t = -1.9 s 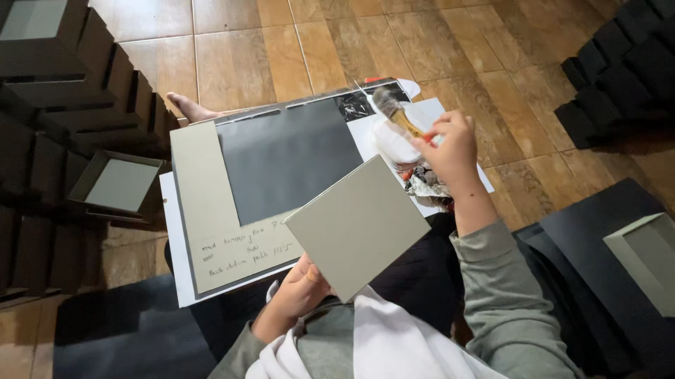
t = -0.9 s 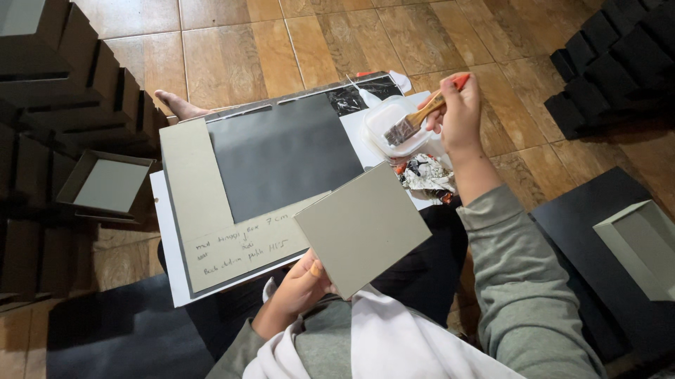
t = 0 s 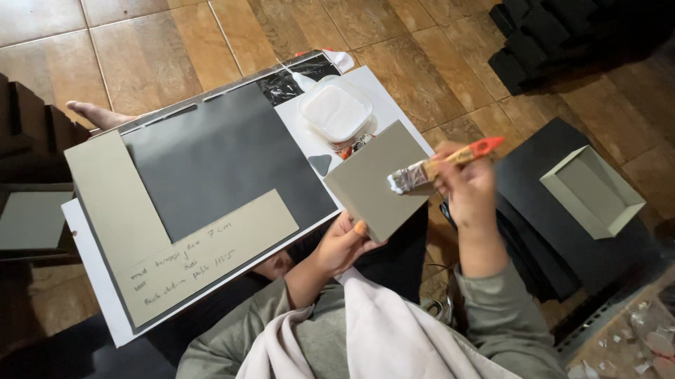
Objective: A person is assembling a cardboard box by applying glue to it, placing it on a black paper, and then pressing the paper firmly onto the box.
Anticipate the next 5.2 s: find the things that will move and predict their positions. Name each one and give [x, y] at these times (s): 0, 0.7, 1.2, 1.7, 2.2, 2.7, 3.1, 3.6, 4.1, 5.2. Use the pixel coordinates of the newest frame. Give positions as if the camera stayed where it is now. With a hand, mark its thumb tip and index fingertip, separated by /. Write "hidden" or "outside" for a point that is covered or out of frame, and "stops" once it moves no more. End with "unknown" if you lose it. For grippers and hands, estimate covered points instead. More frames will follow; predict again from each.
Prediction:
paintbrush with red-tipped handle: [443, 163] [441, 189] [432, 175] [469, 155] [465, 174] [447, 199] [453, 188] [434, 211] [445, 198] [416, 145]
right hand: [446, 164]/[450, 156] [428, 189]/[430, 185] [414, 174]/[414, 178] [461, 155]/[456, 152] [452, 172]/[448, 180] [432, 203]/[433, 200] [436, 187]/[438, 186] [418, 217]/[421, 217] [438, 193]/[445, 191] [397, 151]/[404, 165]

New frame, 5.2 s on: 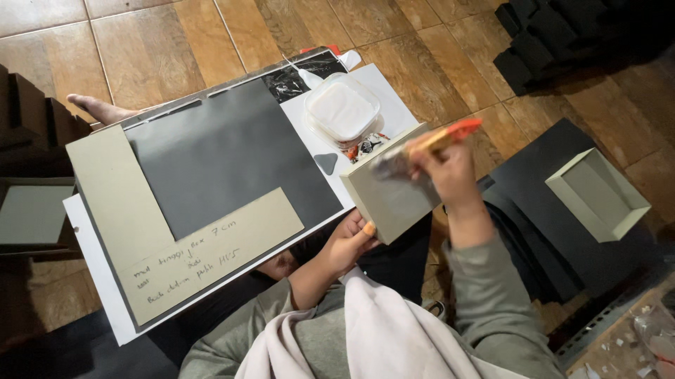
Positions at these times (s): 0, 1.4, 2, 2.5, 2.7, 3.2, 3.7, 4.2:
grey cardboard box: [394, 186] [402, 166] [389, 184] [395, 173] stops
paintbrush with red-tipped handle: [427, 146] [372, 189] [416, 167] [393, 213] [418, 198] [445, 215] [417, 245] [445, 236]
right hand: [407, 152]/[414, 166] [352, 193]/[353, 194] [407, 168]/[403, 174] [374, 220]/[376, 212] [406, 199]/[401, 201] [428, 221]/[420, 230] [396, 254]/[401, 251] [427, 231]/[427, 227]

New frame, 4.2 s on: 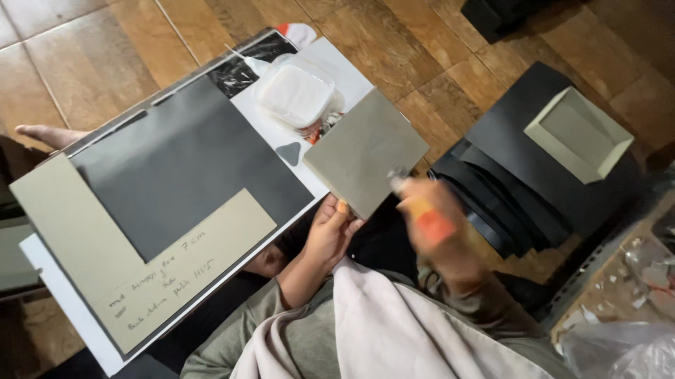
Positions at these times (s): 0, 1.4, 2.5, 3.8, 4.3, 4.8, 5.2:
paintbrush with red-tipped handle: [420, 210] [353, 264] [405, 129] [433, 108] [444, 114] [422, 104] [430, 91]
right hand: [401, 208]/[401, 203] [365, 264]/[355, 265] [397, 137]/[389, 128] [416, 97]/[415, 120] [422, 100]/[415, 115] [400, 96]/[403, 110] [405, 80]/[412, 100]

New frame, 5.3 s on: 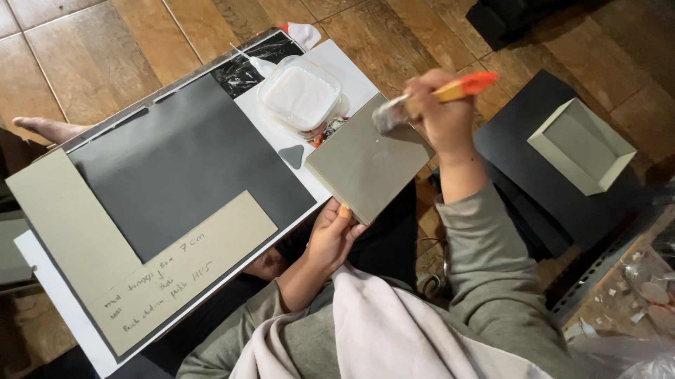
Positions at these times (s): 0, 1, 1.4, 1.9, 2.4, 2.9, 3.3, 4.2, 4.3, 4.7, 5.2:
paintbrush with red-tipped handle: [435, 98] [471, 125] [442, 123] [510, 159] [449, 157] [457, 163] [430, 188] [434, 182] [399, 225] [432, 166] [414, 220]
right hand: [414, 88]/[413, 103] [448, 111]/[449, 128] [414, 123]/[419, 127] [497, 167]/[489, 157] [430, 160]/[428, 169] [436, 164]/[436, 170] [418, 179]/[421, 188] [413, 171]/[413, 176] [373, 233]/[380, 231] [408, 160]/[422, 156] [388, 205]/[392, 210]

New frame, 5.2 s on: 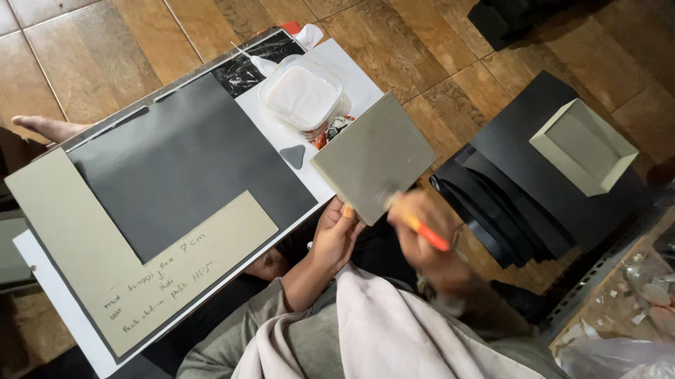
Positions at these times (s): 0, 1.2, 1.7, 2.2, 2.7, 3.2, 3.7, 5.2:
grey cardboard box: [373, 157] [372, 160] [365, 181] [375, 162] [376, 160] [372, 160] [375, 159] [77, 215]
paintbrush with red-tipped handle: [416, 224] [431, 223] [375, 122] [470, 72] [505, 165] [475, 162] [480, 184] [286, 91]
left hand: [353, 211]/[359, 198] [351, 211]/[360, 200] [353, 212]/[361, 200] [352, 214]/[362, 195] [352, 211]/[359, 198] [351, 211]/[358, 199] [352, 211]/[358, 200] [44, 338]/[50, 331]
right hand: [390, 210]/[393, 215] [407, 231]/[399, 233] [341, 133]/[335, 123] [445, 68]/[443, 75] [482, 168]/[475, 173] [461, 159]/[456, 161] [470, 177]/[461, 183] [246, 110]/[212, 87]

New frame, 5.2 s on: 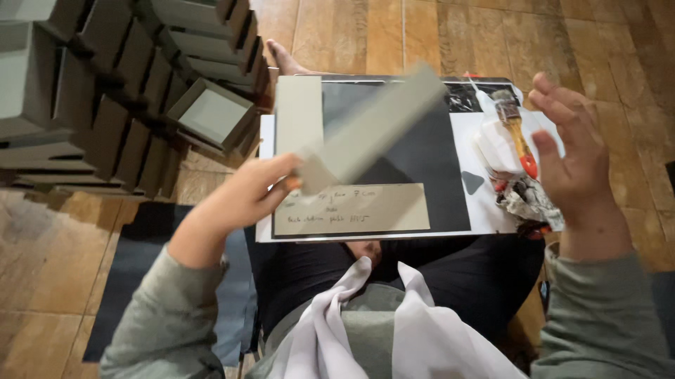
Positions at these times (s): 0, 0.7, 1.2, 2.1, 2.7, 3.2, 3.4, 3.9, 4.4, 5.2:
grey cardboard box: [369, 128] [382, 120] [373, 141] stops
L-shaped cardboard template with handwriting: [301, 203] [301, 203] [300, 200] [302, 199] [300, 199] [300, 203] [304, 205] [296, 203] [299, 197] [218, 274]
left hand: [293, 188]/[300, 187] [310, 153]/[293, 103] [319, 211]/[316, 150] [326, 209]/[334, 179] [326, 210]/[328, 184] [329, 209]/[339, 171] [332, 208]/[341, 171] [319, 190]/[338, 144] [318, 90]/[326, 101] [213, 188]/[205, 174]
right hand: [538, 132]/[535, 103] [408, 173]/[398, 162] [391, 187]/[388, 176] [389, 188]/[386, 176] [426, 165]/[422, 146] [419, 166]/[416, 146] [421, 168]/[421, 147] [368, 200]/[374, 173] stops

